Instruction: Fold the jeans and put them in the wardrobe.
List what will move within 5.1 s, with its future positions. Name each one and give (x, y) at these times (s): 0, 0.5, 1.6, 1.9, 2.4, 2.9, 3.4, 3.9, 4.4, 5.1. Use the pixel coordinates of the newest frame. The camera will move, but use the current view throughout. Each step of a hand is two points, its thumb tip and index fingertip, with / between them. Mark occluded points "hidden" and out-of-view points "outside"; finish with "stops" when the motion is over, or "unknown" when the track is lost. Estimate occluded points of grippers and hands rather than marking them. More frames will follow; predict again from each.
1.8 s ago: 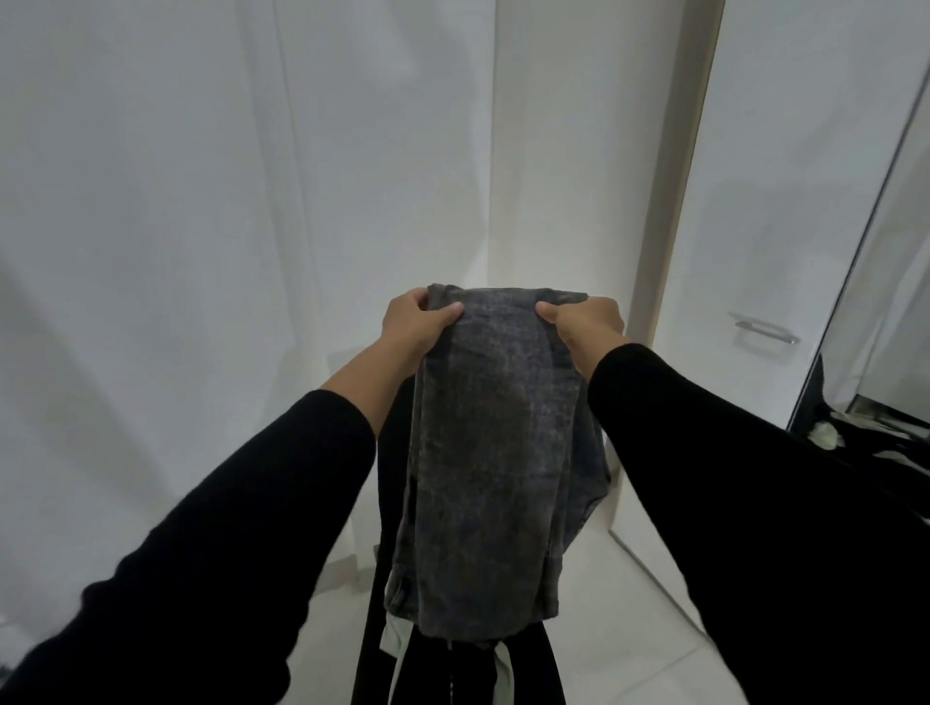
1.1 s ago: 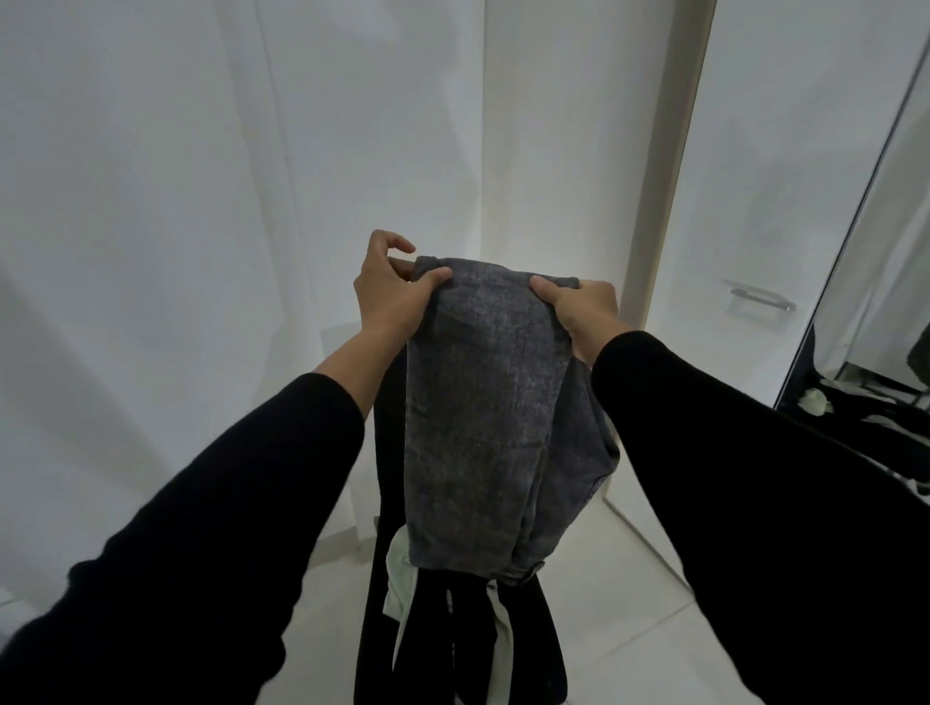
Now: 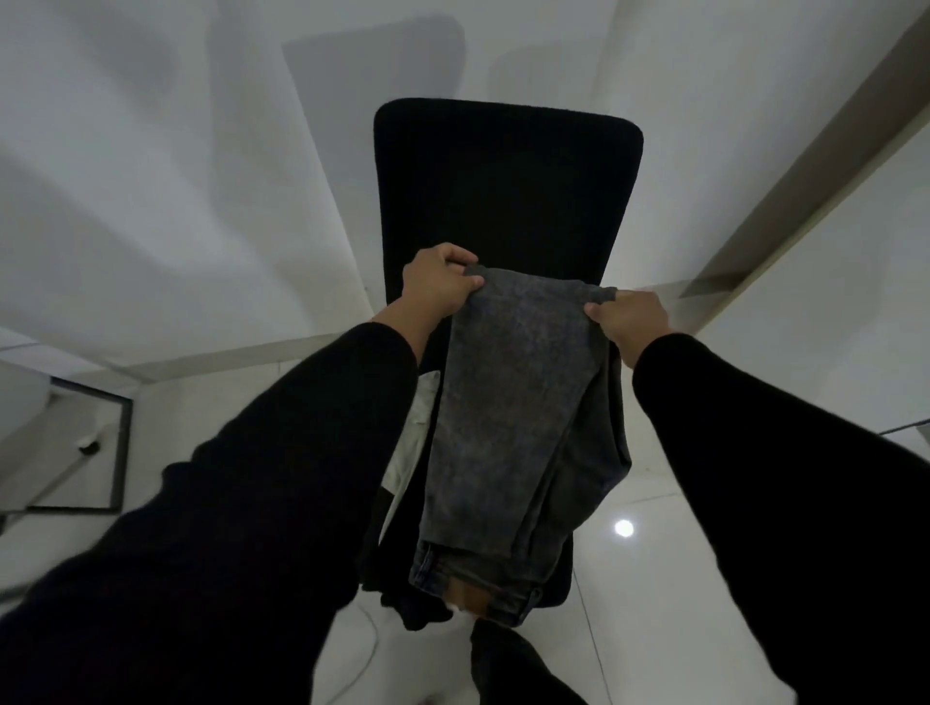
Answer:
gray jeans: (516, 433) (508, 472) (496, 498) (497, 488) (527, 493) (911, 494) outside outside outside outside
left hand: (482, 278)/(475, 259) (467, 360)/(455, 342) (458, 553)/(458, 556) (454, 537)/(460, 540) (447, 499)/(445, 499) (837, 550)/(721, 440) outside outside outside outside
right hand: (582, 300)/(591, 312) (571, 382)/(582, 385) (535, 520)/(558, 522) (524, 508)/(537, 503) (571, 506)/(568, 494) outside outside unknown

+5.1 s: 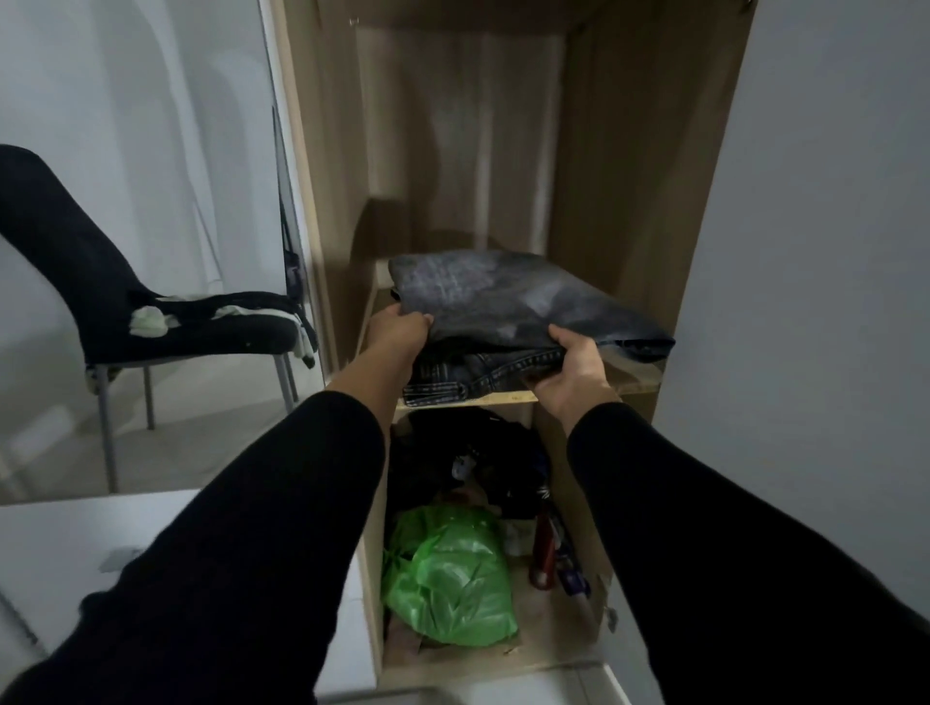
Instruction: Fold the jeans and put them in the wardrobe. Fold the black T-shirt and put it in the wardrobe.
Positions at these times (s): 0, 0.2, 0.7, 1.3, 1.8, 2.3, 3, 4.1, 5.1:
gray jeans: (501, 313) (502, 307) (483, 299) (483, 299) (482, 295) (480, 288) (480, 288) hidden hidden
left hand: (430, 315)/(421, 305) (432, 303)/(429, 300) (435, 286)/(427, 286) (450, 284)/(432, 283) (430, 278)/(415, 275) (429, 258)/(421, 261) (394, 41)/(378, 88) unknown
right hand: (538, 330)/(534, 330) (523, 313)/(524, 315) (502, 295)/(505, 296) (497, 301)/(499, 302) (494, 295)/(499, 300) (530, 281)/(528, 300) (586, 51)/(582, 116) unknown

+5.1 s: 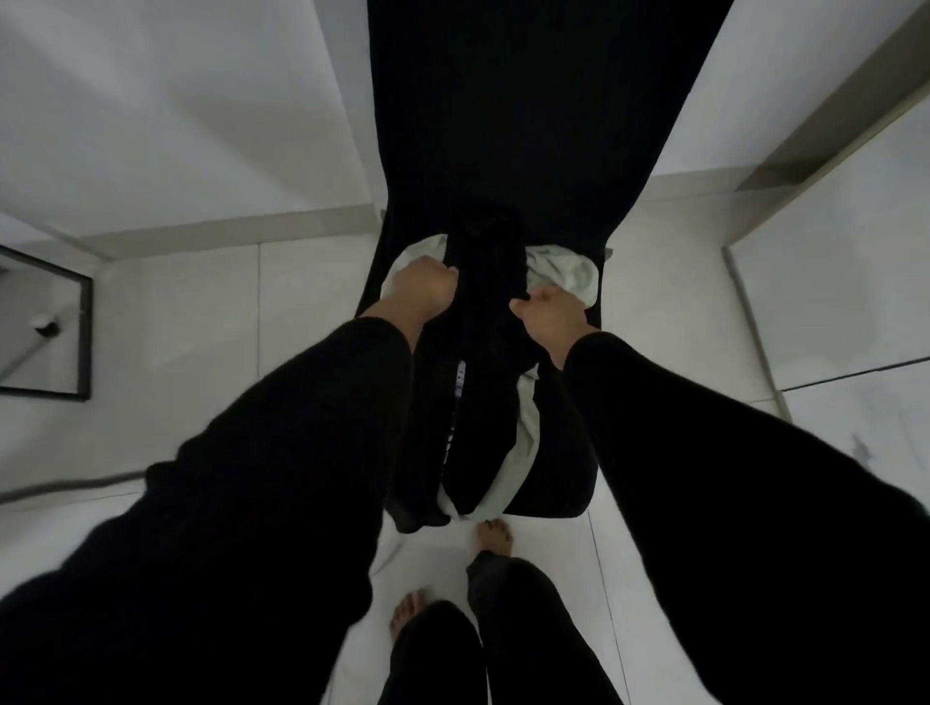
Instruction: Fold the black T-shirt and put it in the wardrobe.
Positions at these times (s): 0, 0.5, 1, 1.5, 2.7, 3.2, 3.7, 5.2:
left hand: (450, 268)/(445, 288) (456, 298)/(442, 304) (427, 226)/(428, 281) unknown
right hand: (510, 302)/(519, 301) (511, 317)/(522, 317) (563, 271)/(558, 274) unknown

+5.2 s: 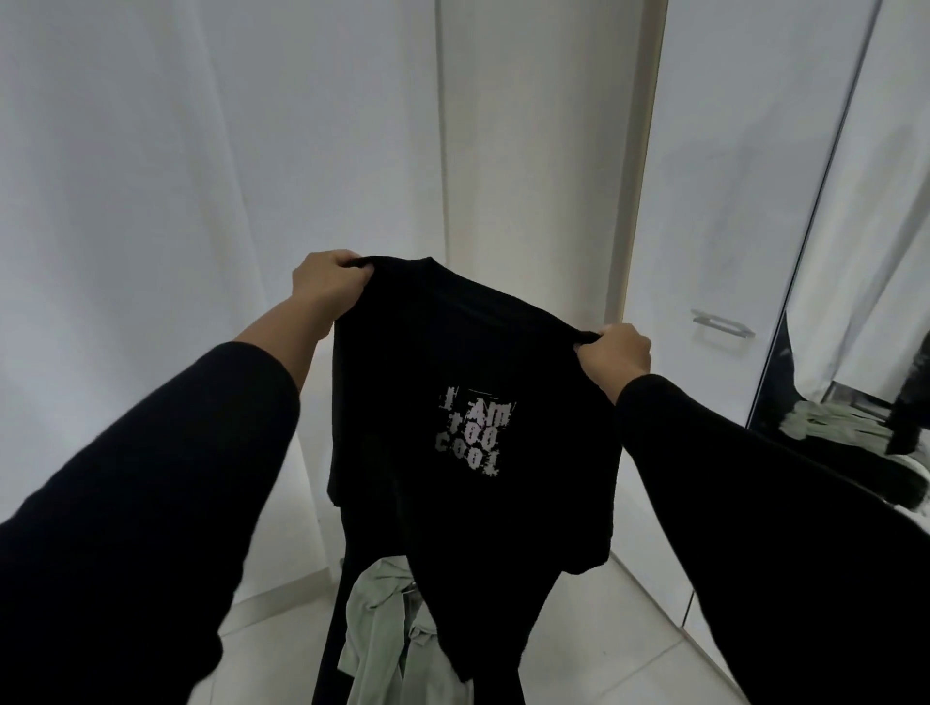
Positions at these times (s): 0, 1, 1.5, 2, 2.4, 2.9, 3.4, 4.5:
black printed T-shirt: (472, 458) (458, 496) (475, 467) (487, 471) (509, 481) (480, 478) (476, 512) (409, 440)
left hand: (367, 262)/(371, 260) (345, 343)/(346, 325) (371, 290)/(397, 290) (385, 281)/(420, 285) (405, 303)/(427, 298) (411, 285)/(449, 292) (404, 303)/(437, 301) (352, 314)/(372, 319)
right hand: (585, 348)/(586, 356) (587, 351)/(583, 355) (618, 332)/(615, 314) (605, 304)/(596, 291) (613, 308)/(603, 296) (560, 294)/(536, 299) (516, 301)/(491, 316) (455, 310)/(439, 321)

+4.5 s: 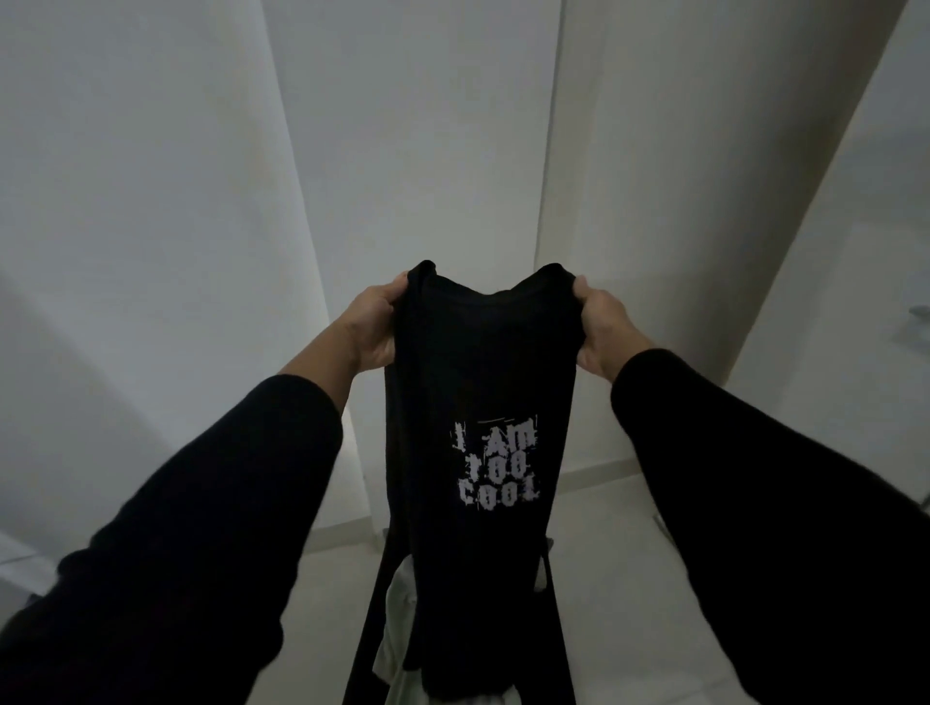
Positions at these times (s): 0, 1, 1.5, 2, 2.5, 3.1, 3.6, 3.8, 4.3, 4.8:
black printed T-shirt: (482, 472) outside (477, 671) (483, 678) (478, 675) (454, 657) (591, 586) (762, 585) outside outside
left hand: (414, 277)/(444, 288) outside (404, 571)/(414, 565) (438, 644)/(409, 664) outside (392, 622)/(413, 628) (497, 558)/(517, 549) (616, 519)/(624, 504) outside outside
right hand: (570, 280)/(540, 293) outside (538, 566)/(539, 575) (499, 618)/(525, 631) (484, 621)/(500, 614) (502, 593)/(498, 594) (681, 537)/(662, 529) (919, 566)/(876, 551) outside unknown

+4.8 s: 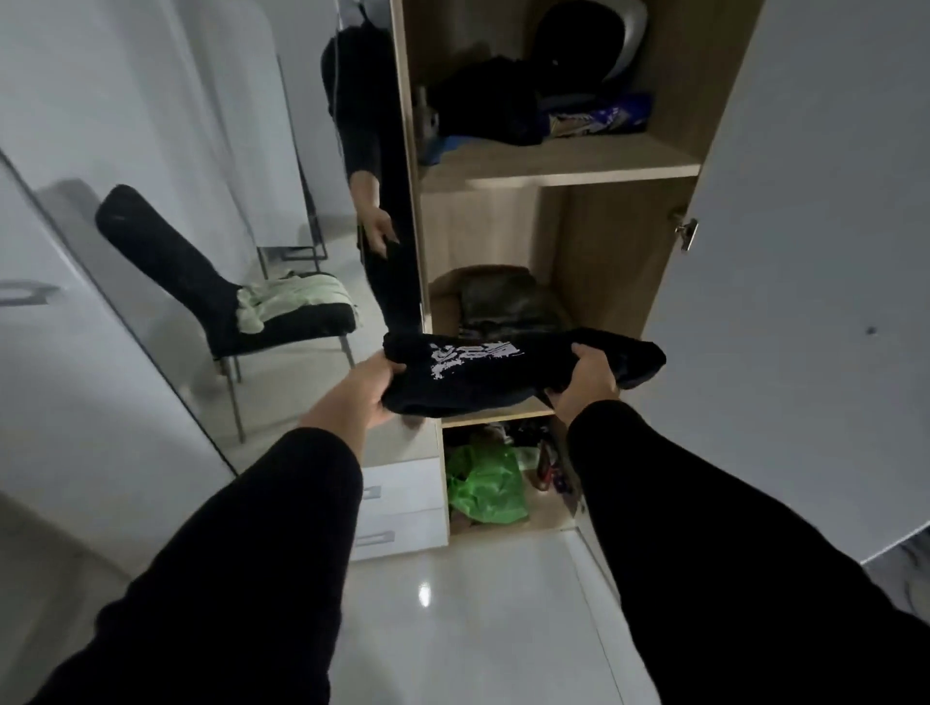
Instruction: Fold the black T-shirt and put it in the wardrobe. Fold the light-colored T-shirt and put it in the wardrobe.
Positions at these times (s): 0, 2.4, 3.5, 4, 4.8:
black printed T-shirt: (501, 369) (530, 366) hidden hidden hidden
left hand: (401, 374)/(417, 359) (417, 388)/(400, 376) unknown
right hand: (562, 347)/(567, 354) (513, 378)/(511, 382) outside outside outside

